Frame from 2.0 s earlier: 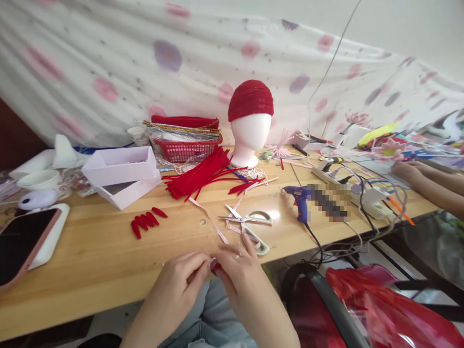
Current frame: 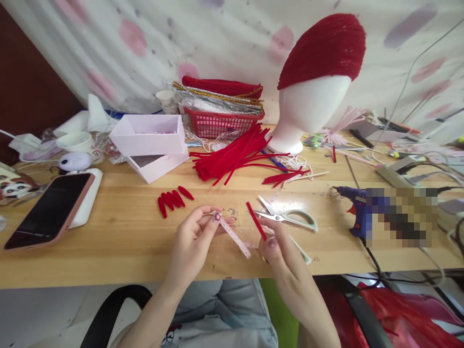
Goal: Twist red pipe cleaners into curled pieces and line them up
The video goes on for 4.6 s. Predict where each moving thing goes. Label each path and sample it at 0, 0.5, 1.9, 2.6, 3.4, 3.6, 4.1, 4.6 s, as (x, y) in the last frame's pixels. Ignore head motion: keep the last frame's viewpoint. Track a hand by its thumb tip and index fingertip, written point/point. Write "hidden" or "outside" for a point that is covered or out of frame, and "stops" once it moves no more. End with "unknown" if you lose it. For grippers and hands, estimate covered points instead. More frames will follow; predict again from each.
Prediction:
red pipe cleaner: (257, 223) (236, 237) (261, 248) (254, 250) (268, 253) (277, 233) (285, 218) (276, 216)
pink measuring tape: (234, 236) (238, 238) (255, 226) (253, 246) (253, 246) (257, 221) (263, 210) (261, 208)
left hand: (223, 213)/(221, 212) (226, 222)/(228, 216) (245, 225)/(245, 229) (227, 215)/(225, 216) (265, 197)/(262, 183) (275, 165)/(274, 157) (287, 151)/(285, 150) (284, 149)/(285, 145)
right hand: (263, 237)/(254, 235) (249, 253)/(235, 264) (249, 240)/(248, 243) (351, 248)/(376, 231) (263, 235)/(234, 232) (274, 209)/(240, 211) (285, 195)/(249, 195) (276, 199)/(253, 198)

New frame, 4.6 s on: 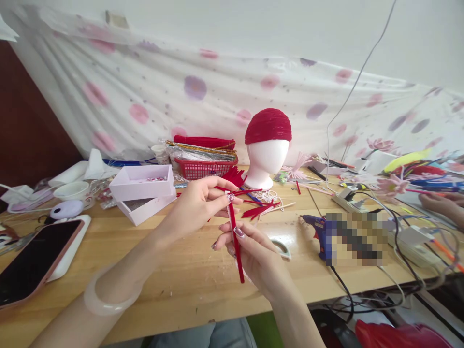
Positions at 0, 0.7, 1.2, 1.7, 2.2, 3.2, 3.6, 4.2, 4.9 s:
red pipe cleaner: (236, 242) (234, 238) (236, 239) (237, 242) (239, 238) (238, 240) (239, 242) (243, 241) (246, 240)
pink measuring tape: (233, 239) (232, 239) (234, 239) (234, 243) (234, 246) (237, 262) (238, 267) (240, 269) (254, 282)
left hand: (237, 195)/(239, 192) (233, 195)/(237, 192) (234, 197)/(238, 191) (235, 198)/(238, 193) (236, 198)/(238, 192) (236, 198)/(238, 192) (238, 199)/(238, 193) (239, 200)/(241, 192) (250, 212)/(255, 206)
right hand: (236, 229)/(222, 230) (232, 228)/(221, 232) (235, 230)/(223, 232) (234, 230)/(222, 232) (235, 231)/(221, 230) (235, 229)/(224, 232) (236, 229)/(226, 234) (239, 229)/(228, 236) (242, 224)/(232, 230)

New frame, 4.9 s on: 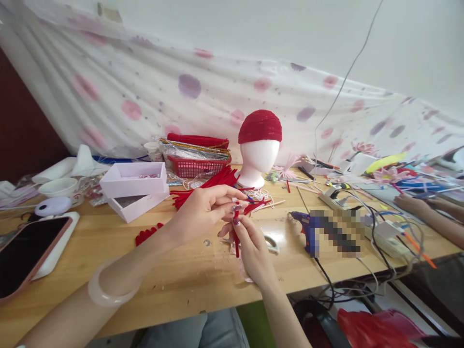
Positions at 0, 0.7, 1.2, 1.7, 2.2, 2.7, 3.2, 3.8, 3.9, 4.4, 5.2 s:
red pipe cleaner: (236, 232) (229, 231) (223, 231) (224, 238) (223, 243) (229, 248) (219, 247) (223, 246) (223, 248) (226, 257) (221, 259)
pink measuring tape: (242, 269) (230, 231) stops
left hand: (241, 205)/(245, 201) (237, 225)/(235, 232) (206, 223)/(207, 231) (206, 233)/(212, 223) (212, 233)/(217, 240) (220, 246)/(228, 247) (198, 233)/(206, 240) (186, 226)/(175, 202) (192, 230)/(183, 204) (230, 268)/(229, 264) (223, 257)/(223, 252)
right hand: (233, 218)/(223, 224) (244, 224)/(233, 217) (239, 237)/(231, 232) (240, 242)/(230, 234) (237, 247)/(228, 244) (233, 250)/(224, 247) (236, 249)/(228, 247) (242, 248)/(232, 244) (241, 249)/(230, 242) (235, 252)/(226, 245) (234, 263)/(228, 257)

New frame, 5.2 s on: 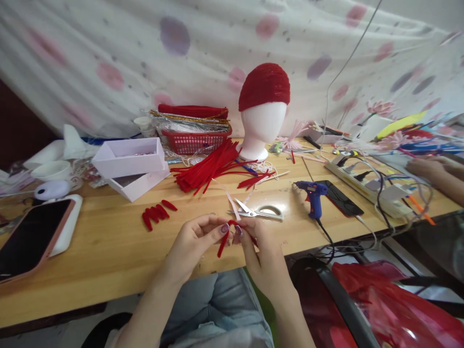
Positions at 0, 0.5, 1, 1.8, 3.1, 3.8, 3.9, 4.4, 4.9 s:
red pipe cleaner: (228, 229) (228, 226) (234, 221) (223, 240) (216, 231) (219, 229) (221, 230) (223, 226) (215, 209)
left hand: (230, 226)/(230, 222) (220, 216)/(222, 224) unknown
right hand: (241, 232)/(235, 226) (240, 232)/(232, 229) (245, 229)/(239, 222) (232, 233)/(227, 234) (220, 242)/(217, 260) (228, 235)/(223, 248) (229, 234)/(224, 248) (247, 230)/(240, 240) (265, 225)/(267, 222)

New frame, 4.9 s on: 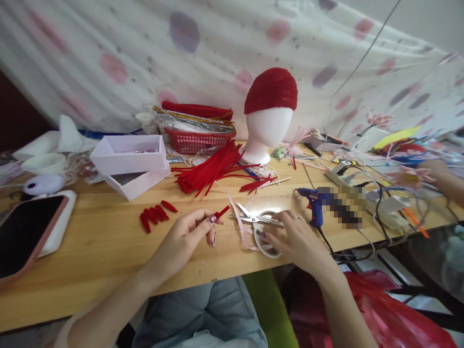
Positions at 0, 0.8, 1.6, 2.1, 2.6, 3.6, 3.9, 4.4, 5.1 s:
red pipe cleaner: (220, 214) (228, 218) (220, 210) (229, 206) (230, 228) (231, 226) (225, 223) (208, 214) (199, 219)
white-handled scissors: (254, 220) (252, 218) (253, 225) (253, 233) (249, 230) (248, 230) (241, 225) (241, 213) (233, 223)
left hand: (214, 215)/(217, 227) (224, 220)/(224, 230) (215, 213)/(218, 223) (225, 210)/(228, 220) (242, 224)/(243, 238) (239, 224)/(240, 235) (234, 221)/(237, 230) (215, 211)/(217, 220) (203, 215)/(207, 222)

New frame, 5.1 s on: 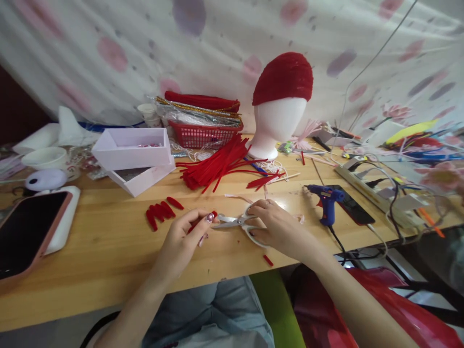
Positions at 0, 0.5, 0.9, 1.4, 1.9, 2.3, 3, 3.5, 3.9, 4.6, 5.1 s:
red pipe cleaner: (207, 218) (212, 226) (219, 233) (226, 239) (241, 242) (238, 224) (234, 225) (243, 223) (236, 227) (237, 212) hidden
left hand: (212, 215)/(216, 222) (220, 221)/(222, 228) (223, 230)/(230, 236) (229, 238)/(237, 237) (234, 240)/(238, 252) (232, 221)/(238, 225) (228, 226)/(238, 226) (236, 225)/(239, 229) (237, 226)/(234, 239) (234, 220)/(234, 229) (239, 229)/(238, 230)

